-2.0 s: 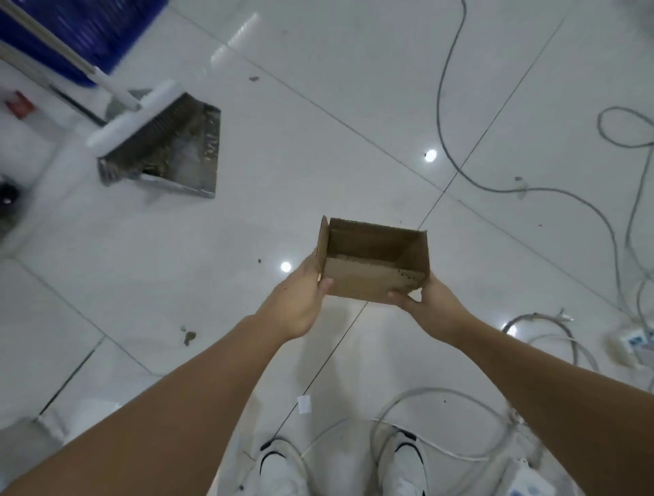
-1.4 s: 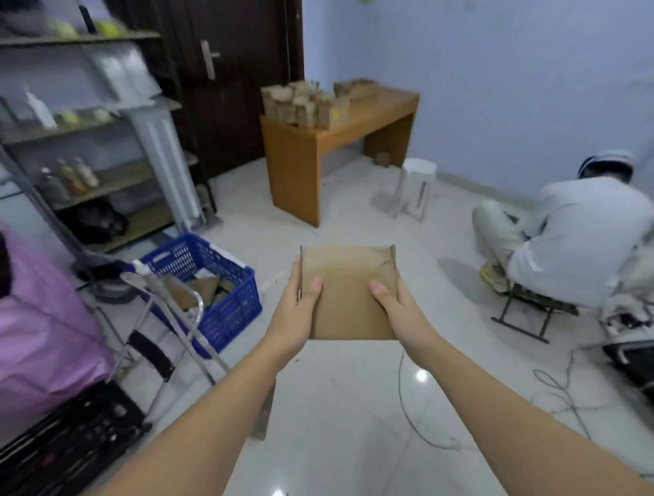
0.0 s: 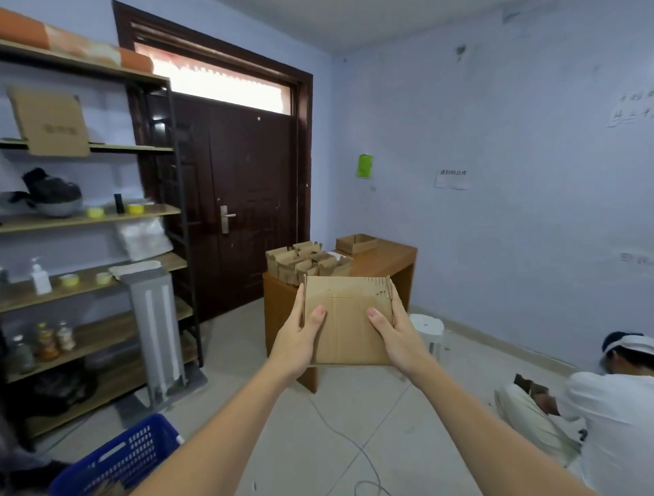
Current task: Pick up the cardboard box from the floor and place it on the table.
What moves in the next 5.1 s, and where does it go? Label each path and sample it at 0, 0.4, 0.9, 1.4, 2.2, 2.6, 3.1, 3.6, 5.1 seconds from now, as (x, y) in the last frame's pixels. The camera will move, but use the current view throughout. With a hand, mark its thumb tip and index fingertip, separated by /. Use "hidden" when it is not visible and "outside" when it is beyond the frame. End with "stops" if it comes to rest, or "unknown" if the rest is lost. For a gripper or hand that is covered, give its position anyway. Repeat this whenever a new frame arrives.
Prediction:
small brown cardboard box: (347, 320) (370, 276) (364, 247) (379, 233) (373, 222) (368, 222) (355, 224) (345, 223) (351, 247)
left hand: (322, 300)/(301, 276) (353, 263)/(339, 249) (352, 237)/(344, 229) (369, 226)/(362, 222) (366, 217)/(359, 216) (362, 218)/(356, 218) (350, 221)/(341, 221) (339, 221)/(330, 221) (349, 247)/(342, 245)
right hand: (368, 306)/(385, 276) (384, 266)/(397, 248) (373, 238)/(382, 227) (386, 227)/(395, 221) (378, 216)/(380, 211) (372, 217)/(373, 213) (357, 221)/(356, 215) (348, 219)/(348, 213) (353, 244)/(349, 238)

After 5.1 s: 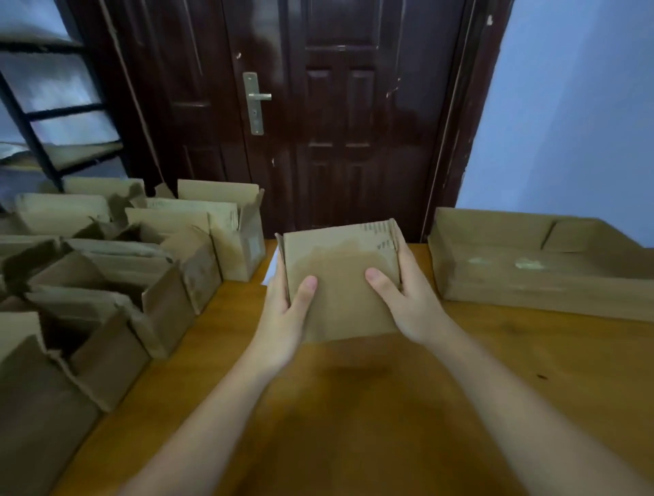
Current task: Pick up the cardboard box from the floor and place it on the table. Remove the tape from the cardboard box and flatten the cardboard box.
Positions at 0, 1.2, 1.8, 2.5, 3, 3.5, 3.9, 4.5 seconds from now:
small brown cardboard box: (340, 280) (342, 375) (346, 352) (348, 349) (349, 356) (347, 333) (349, 331) (346, 310)
left hand: (316, 275)/(301, 246) (350, 354)/(323, 259) (319, 360)/(299, 304) (316, 307)/(316, 268) (338, 371)/(323, 294) (329, 347)/(286, 269) (331, 395)/(307, 324) (314, 352)/(296, 292)
right hand: (366, 267)/(390, 224) (360, 369)/(389, 274) (386, 361)/(402, 313) (385, 319)/(383, 275) (367, 370)/(374, 303) (376, 352)/(407, 278) (382, 378)/(402, 328) (389, 346)/(409, 311)

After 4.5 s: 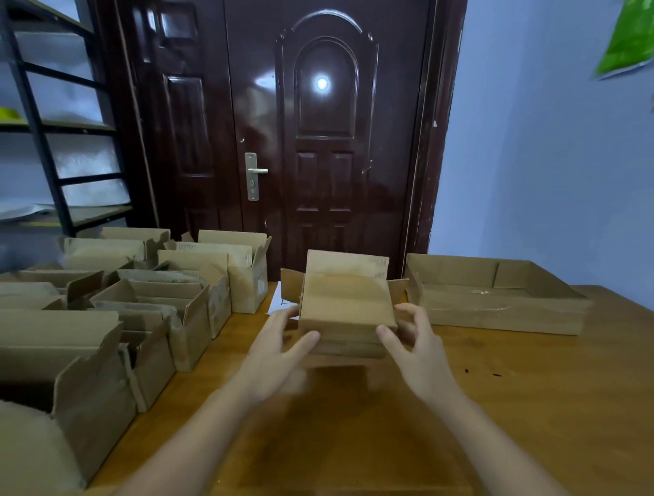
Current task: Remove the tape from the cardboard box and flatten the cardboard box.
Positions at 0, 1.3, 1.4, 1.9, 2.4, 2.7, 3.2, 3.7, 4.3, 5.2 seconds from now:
small brown cardboard box: (345, 309) (342, 371) (340, 371) (347, 368) stops
left hand: (325, 336)/(307, 300) (332, 383)/(329, 345) (336, 381)/(329, 345) (359, 399)/(338, 343) (352, 385)/(338, 343) (349, 391)/(337, 340) (355, 392)/(338, 342) (360, 396)/(338, 342) stops
right hand: (377, 330)/(390, 308) (373, 328)/(367, 324) (366, 335)/(362, 323) (360, 398)/(349, 344) (358, 391)/(351, 345) (357, 391)/(352, 345) (357, 391)/(351, 342) (356, 391)/(351, 347) (366, 386)/(352, 343) (366, 389)/(352, 344)

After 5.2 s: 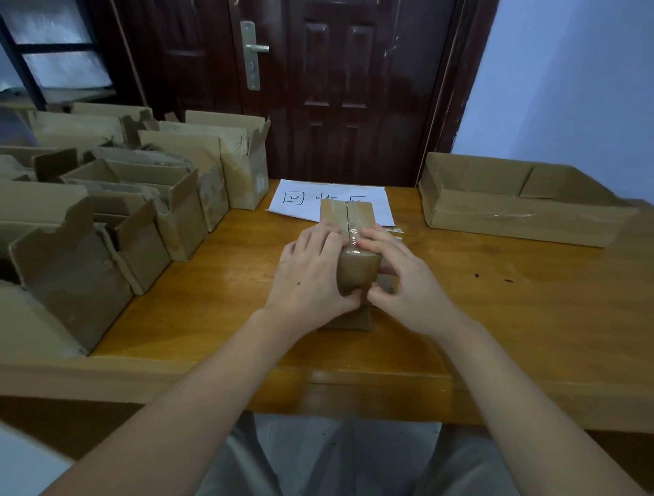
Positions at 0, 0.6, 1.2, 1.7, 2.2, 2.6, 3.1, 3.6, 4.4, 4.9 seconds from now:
small brown cardboard box: (352, 264) (349, 263) (348, 262) (345, 263) (346, 263) (346, 263) (348, 263) (349, 246) (351, 249) (356, 253)
strip of clear packing tape: (354, 241) (354, 241) (354, 241) (354, 241) (352, 242) (352, 250) (343, 240) (342, 234) (340, 224) (344, 220)
left hand: (363, 290)/(343, 241) (356, 293)/(344, 238) (346, 279)/(343, 233) (359, 273)/(346, 232) (344, 276)/(346, 253) (340, 256)/(342, 256) (344, 271)/(339, 236) (361, 258)/(326, 206) (362, 262)/(327, 207) (350, 261)/(327, 204)
right hand: (370, 285)/(357, 239) (361, 288)/(358, 290) (355, 284)/(349, 273) (361, 274)/(355, 275) (357, 268)/(353, 251) (352, 276)/(349, 251) (357, 244)/(347, 231) (328, 240)/(324, 225) (343, 202)/(351, 211) (338, 218)/(337, 213)

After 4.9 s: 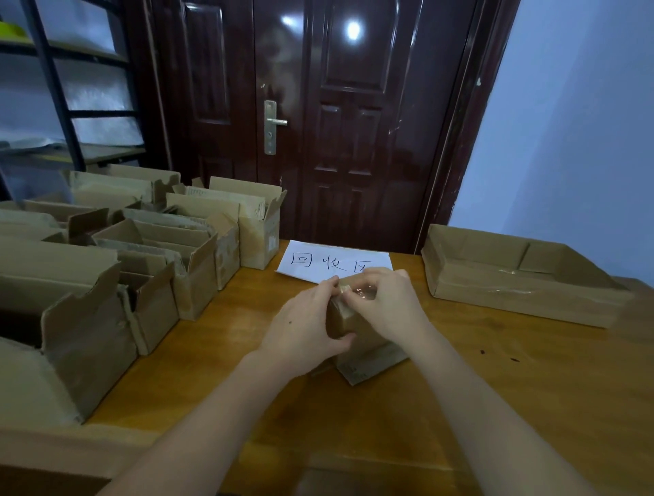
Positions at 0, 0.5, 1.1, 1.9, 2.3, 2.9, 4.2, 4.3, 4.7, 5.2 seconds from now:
small brown cardboard box: (363, 325) (360, 326) (358, 324) (362, 325) (364, 325) (364, 324) (351, 318) stops
strip of clear packing tape: (354, 294) (350, 298) (364, 285) (367, 289) (379, 288) (379, 287) (387, 288) (388, 288) (393, 288) (396, 294)
left hand: (357, 332)/(337, 275) (356, 324)/(346, 269) (360, 322)/(344, 277) (359, 322)/(346, 283) (359, 323)/(346, 275) (359, 322)/(347, 272) (391, 315)/(371, 263) stops
right hand: (348, 289)/(346, 284) (351, 282)/(337, 278) (378, 274)/(374, 279) (384, 279)/(378, 284) (364, 281)/(369, 273) (378, 277)/(382, 270) (395, 289)/(391, 281) (395, 285)/(387, 286) (396, 292)/(395, 290) (401, 291)/(410, 277)

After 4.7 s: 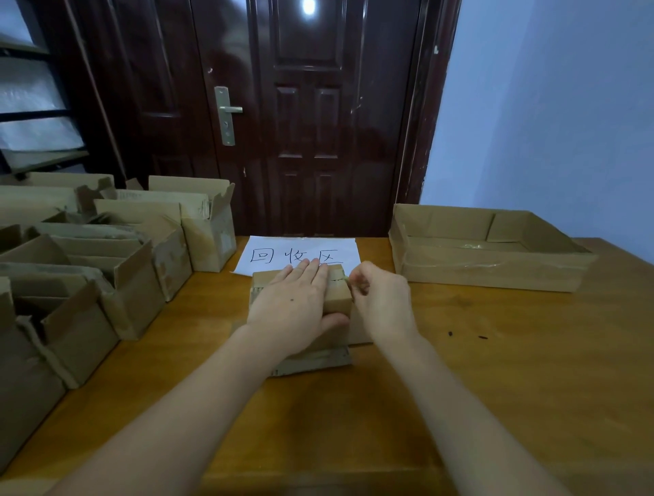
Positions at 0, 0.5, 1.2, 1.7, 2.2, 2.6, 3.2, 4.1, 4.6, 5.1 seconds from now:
strip of clear packing tape: (349, 279) (354, 286) (354, 288) (360, 290) (387, 279) (433, 225) hidden hidden hidden hidden
left hand: (349, 310)/(327, 254) (351, 310)/(328, 254) (349, 309)/(327, 253) (349, 311)/(329, 254) (350, 314)/(330, 254) (350, 313)/(330, 252) (351, 313)/(332, 252) (306, 316)/(297, 263) (298, 307)/(303, 274) (295, 346)/(308, 324)
right hand: (354, 283)/(352, 282) (359, 282)/(367, 265) (353, 295)/(353, 292) (350, 310)/(350, 301) (386, 280)/(382, 277) (435, 218)/(431, 221) (426, 232)/(415, 230) (327, 308)/(322, 264) (329, 300)/(318, 260) (343, 351)/(323, 322)

